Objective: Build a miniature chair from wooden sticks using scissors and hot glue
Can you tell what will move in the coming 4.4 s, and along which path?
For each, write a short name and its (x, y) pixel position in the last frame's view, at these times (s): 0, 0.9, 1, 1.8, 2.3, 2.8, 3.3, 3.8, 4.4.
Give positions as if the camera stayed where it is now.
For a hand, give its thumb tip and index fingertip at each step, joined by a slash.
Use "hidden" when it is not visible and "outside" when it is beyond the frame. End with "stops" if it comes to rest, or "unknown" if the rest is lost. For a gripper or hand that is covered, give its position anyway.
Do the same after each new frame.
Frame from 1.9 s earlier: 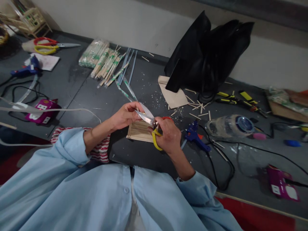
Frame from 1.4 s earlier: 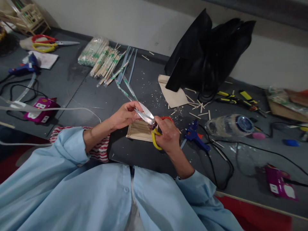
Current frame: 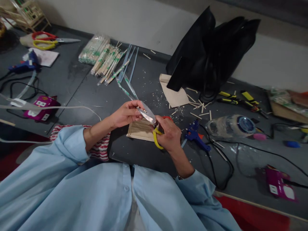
scissors with red and yellow handles: (155, 123) (154, 123) (155, 123) (155, 122) (156, 123) (161, 120) (159, 120) (156, 121) (155, 122)
left hand: (142, 112)/(142, 110) (141, 112)/(141, 110) (141, 112)/(142, 110) (143, 113)/(143, 111) (143, 112)/(142, 112) (145, 108)/(143, 105) (146, 110)/(147, 104) (147, 112)/(145, 110) (145, 111)/(140, 115)

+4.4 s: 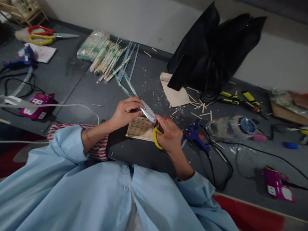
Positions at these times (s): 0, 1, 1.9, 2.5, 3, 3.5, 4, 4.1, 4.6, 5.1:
scissors with red and yellow handles: (155, 121) (166, 117) (162, 119) (158, 119) (156, 120) (156, 120) (165, 118) (165, 117) (158, 121) (157, 121)
short wooden stick piece: hidden hidden (137, 99) (142, 102) (140, 107) (141, 107) (141, 100) (138, 98) (143, 104) (143, 108)
left hand: (145, 111)/(140, 115) (135, 110)/(140, 99) (142, 99)/(143, 95) (146, 105)/(147, 101) (143, 109)/(145, 107) (146, 109)/(145, 111) (144, 102)/(146, 100) (143, 100)/(143, 99) (143, 104)/(145, 102) (144, 107)/(144, 106)
right hand: (156, 127)/(153, 117) (162, 120)/(164, 112) (160, 123)/(160, 114) (158, 124)/(158, 114) (156, 126)/(155, 116) (158, 127)/(155, 117) (161, 122)/(162, 113) (162, 121)/(163, 113) (158, 126)/(156, 115) (158, 127)/(155, 117)

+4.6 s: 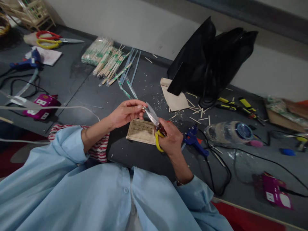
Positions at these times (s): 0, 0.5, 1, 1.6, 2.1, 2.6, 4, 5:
scissors with red and yellow handles: (157, 124) (157, 124) (169, 118) (170, 121) (172, 123) stops
blue hot glue gun: (193, 139) (193, 139) (193, 139) (193, 139) (193, 139) (193, 134) (149, 113) (146, 112)
short wooden stick piece: (144, 108) (143, 111) (139, 99) (139, 101) (145, 115) (139, 101) (132, 94) (132, 95)
left hand: (143, 107)/(145, 106) (145, 110)/(145, 109) (139, 97)/(140, 99) (141, 103)/(141, 100) (147, 118)/(148, 114) (142, 104)/(140, 104) (133, 97)/(132, 96) (134, 98)/(132, 97)
right hand: (158, 129)/(156, 119) (158, 130)/(155, 120) (167, 123)/(168, 116) (170, 126)/(173, 119) (147, 117)/(146, 114) (192, 134)/(189, 125) (150, 126)/(154, 110) (147, 126)/(151, 112)

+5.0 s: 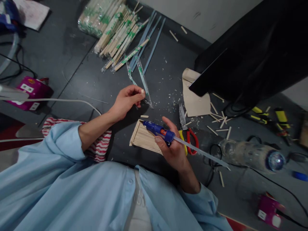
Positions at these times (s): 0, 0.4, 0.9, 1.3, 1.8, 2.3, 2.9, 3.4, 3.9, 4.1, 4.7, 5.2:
blue hot glue gun: (161, 132) (161, 132) (161, 132) (161, 133) (162, 133) (179, 146) (199, 161) (194, 155) stops

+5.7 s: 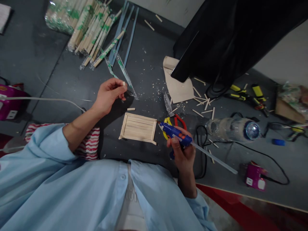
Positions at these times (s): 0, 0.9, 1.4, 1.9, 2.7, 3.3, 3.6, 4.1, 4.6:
blue hot glue gun: (178, 135) (177, 135) (178, 136) (198, 133) (197, 136) stops
short wooden stick piece: (124, 83) (124, 84) (124, 84) (127, 87) (136, 101) (144, 121) (162, 118) (160, 121) (160, 120)
left hand: (128, 87)/(124, 86) (128, 88)/(124, 86) (128, 87)/(125, 86) (131, 92)/(128, 89) (139, 106)/(141, 97) (141, 122)/(150, 106) (140, 114)/(147, 101) (133, 96)/(133, 92) (133, 97)/(133, 93)
right hand: (173, 136)/(173, 128) (172, 137)/(173, 127) (173, 139)/(176, 127) (185, 138)/(214, 125) (197, 140)/(212, 128) (144, 124)/(144, 115) (162, 121)/(161, 116) (163, 123)/(160, 119) (161, 123)/(159, 120)

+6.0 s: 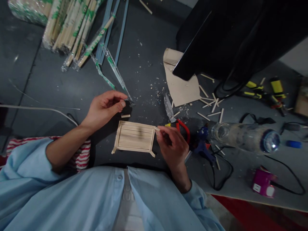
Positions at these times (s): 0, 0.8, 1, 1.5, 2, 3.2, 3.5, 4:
wooden stick chair seat panel: (135, 137) (135, 137) (135, 137) (132, 138) (128, 141) (127, 147) stops
short wooden stick piece: (157, 129) (157, 129) (157, 129) (149, 128) (148, 134) (145, 136) stops
left hand: (127, 104)/(127, 99) (132, 118)/(135, 114) (133, 121)/(137, 115) (133, 129)/(137, 125) (133, 129)/(137, 127) (134, 136)/(140, 133) (135, 137)/(140, 134) (134, 139)/(139, 132)
right hand: (158, 131)/(156, 128) (149, 136)/(154, 140) (152, 134)/(154, 138) (149, 132)/(151, 132) (145, 137)/(148, 128) (143, 139)/(142, 136) (142, 139)/(143, 136) (142, 141)/(146, 131)

